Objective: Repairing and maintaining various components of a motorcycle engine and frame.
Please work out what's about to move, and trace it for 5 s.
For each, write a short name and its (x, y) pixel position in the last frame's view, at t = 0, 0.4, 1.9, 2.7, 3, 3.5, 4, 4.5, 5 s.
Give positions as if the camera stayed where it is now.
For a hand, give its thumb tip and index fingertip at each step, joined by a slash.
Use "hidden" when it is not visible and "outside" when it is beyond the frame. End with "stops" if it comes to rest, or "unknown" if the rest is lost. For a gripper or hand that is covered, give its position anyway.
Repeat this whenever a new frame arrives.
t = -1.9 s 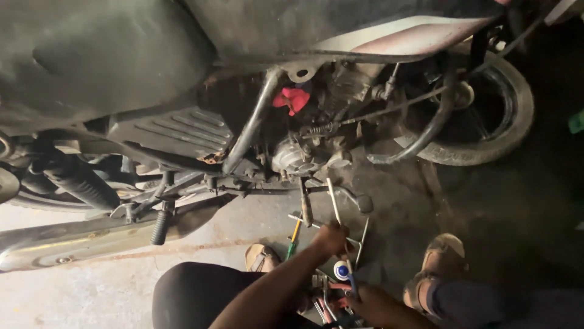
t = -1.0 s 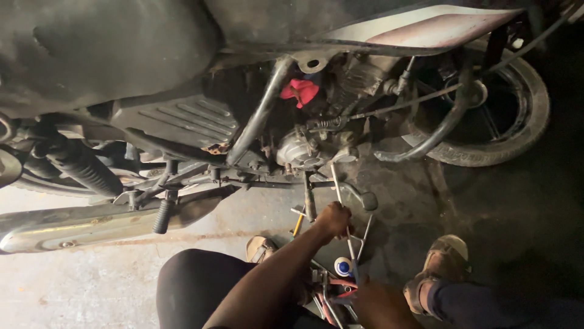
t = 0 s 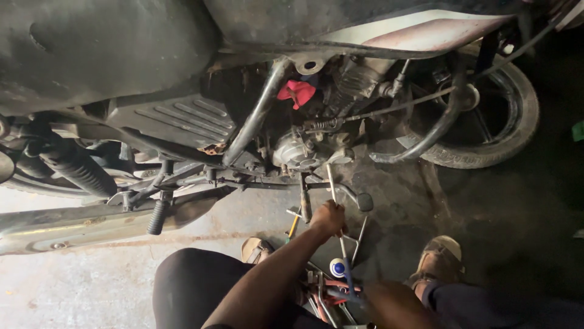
T-handle socket wrench with blue grip: (342, 241) (343, 241) (345, 237) (365, 226) (364, 228) (367, 228) (371, 230) (370, 229) (365, 226)
left hand: (343, 208)/(343, 215) (338, 223)/(339, 229) (348, 315)/(349, 310) (369, 299)/(362, 287) (367, 301)/(363, 288) (380, 297)/(372, 288) (388, 301)/(383, 281) (376, 303)/(378, 295) (371, 297)/(370, 282)
right hand: (367, 305)/(366, 296) (354, 294)/(360, 277) (358, 287)/(362, 288) (372, 284)/(376, 286) (369, 287)/(375, 285) (372, 276)/(371, 278) (379, 277)/(380, 279) (372, 272)/(375, 271) (376, 288)/(381, 279)

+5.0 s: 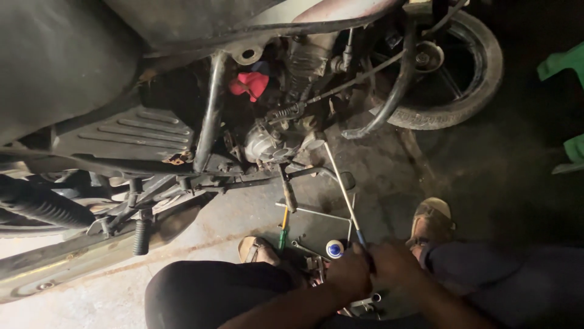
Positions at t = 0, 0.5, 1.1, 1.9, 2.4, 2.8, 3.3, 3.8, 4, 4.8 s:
T-handle socket wrench with blue grip: (350, 210) (348, 209) (351, 213) (351, 218) (344, 217) (342, 216) (349, 219) (351, 222) (353, 221) (358, 219)
left hand: (365, 279)/(363, 265) (366, 277)/(360, 271) (369, 276)/(371, 264) (349, 207)/(354, 212) (341, 186)/(345, 194) (340, 186)/(345, 193) (354, 244)/(360, 233) (379, 307)/(362, 293) (381, 305)/(363, 291) (377, 299)/(368, 291)
right hand: (369, 270)/(373, 260) (373, 266)/(377, 260) (363, 256)/(370, 258) (354, 262)/(364, 260) (348, 260)/(360, 257) (350, 272)/(355, 260) (376, 299)/(374, 284) (379, 296)/(398, 279) (381, 296)/(398, 279) (394, 293)/(398, 294)

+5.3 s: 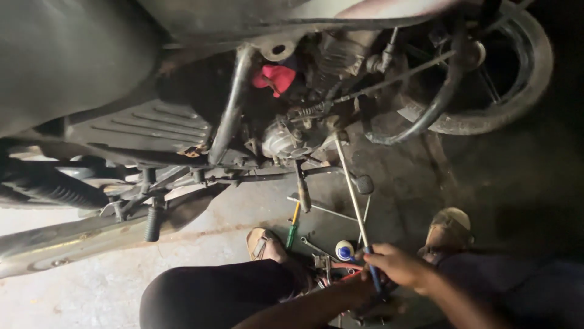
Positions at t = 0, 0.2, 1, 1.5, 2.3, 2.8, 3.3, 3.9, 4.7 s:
T-handle socket wrench with blue grip: (358, 212) (363, 220) (350, 185) (353, 174) (362, 182) (411, 187) (450, 182) (429, 185) (409, 224)
left hand: (368, 314)/(362, 304) (349, 245)/(344, 240) (373, 208)/(377, 215) (365, 196)/(369, 204) (362, 188)/(369, 193) (357, 176)/(364, 179) (354, 159)/(358, 148) (342, 146)/(352, 147) (357, 167)/(349, 160)
right hand: (367, 258)/(361, 259) (370, 270)/(370, 272) (372, 267)/(363, 261) (367, 271)/(357, 272) (368, 272)/(363, 268) (372, 268)/(379, 266) (377, 264)/(379, 260) (378, 262)/(381, 265) (408, 255)/(411, 254)

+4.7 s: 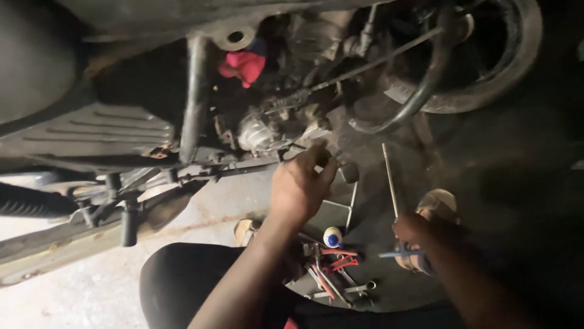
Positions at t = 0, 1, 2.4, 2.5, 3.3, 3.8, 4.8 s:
T-handle socket wrench with blue grip: (396, 210) (361, 205) stops
white squeeze bottle with blue nozzle: (332, 238) hidden (410, 171) (407, 171) (416, 165) (409, 160) (397, 166)
small metal bolt: (334, 155) (288, 191) (343, 200) (342, 199) (344, 195) (344, 188) (337, 188)
left hand: (334, 165)/(326, 157) (279, 196)/(279, 202) (337, 209)/(340, 196) (337, 209)/(339, 198) (333, 207)/(334, 196) (336, 188)/(336, 202) (329, 185)/(338, 203)
right hand: (400, 237)/(403, 235) (335, 256)/(342, 238) (394, 200)/(393, 157) (390, 201)/(389, 158) (395, 194)/(397, 153) (386, 189)/(392, 145) (372, 198)/(380, 154)

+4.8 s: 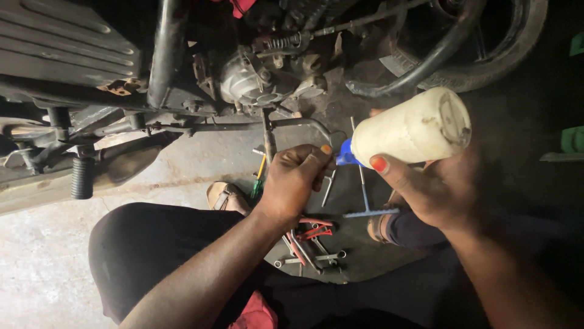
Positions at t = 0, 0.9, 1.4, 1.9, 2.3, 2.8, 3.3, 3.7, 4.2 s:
T-handle socket wrench with blue grip: (361, 174) (361, 174) (361, 174) (361, 174) (361, 174) (366, 171) (365, 175) (389, 196) (330, 178)
white squeeze bottle with blue nozzle: (409, 131) (431, 118) (318, 209) (319, 182) (316, 193) (318, 198) (318, 198) (318, 198) hidden
small metal bolt: (335, 154) (331, 148) (298, 126) (313, 94) (308, 90) (312, 89) (310, 86) hidden hidden
left hand: (327, 149)/(333, 171) (316, 143)/(321, 163) (293, 126)/(296, 136) (314, 101)/(311, 100) (307, 97)/(304, 94) (316, 97)/(311, 98) (312, 93)/(308, 101) (311, 95)/(308, 101) (339, 156)/(340, 156)
right hand: (379, 161)/(394, 114) (403, 149)/(416, 112) (319, 217)/(327, 201) (314, 196)/(315, 186) (305, 202)/(318, 172) (358, 170)/(369, 174) (362, 201)/(370, 198) (397, 214)/(402, 214) (350, 239)/(348, 226)

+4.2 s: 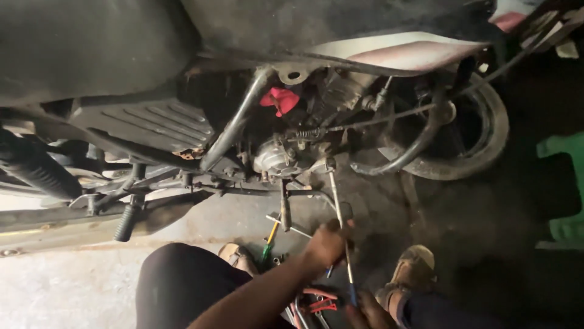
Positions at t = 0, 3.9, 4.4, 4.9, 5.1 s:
left hand: (346, 229)/(346, 229) (351, 233)/(352, 251) stops

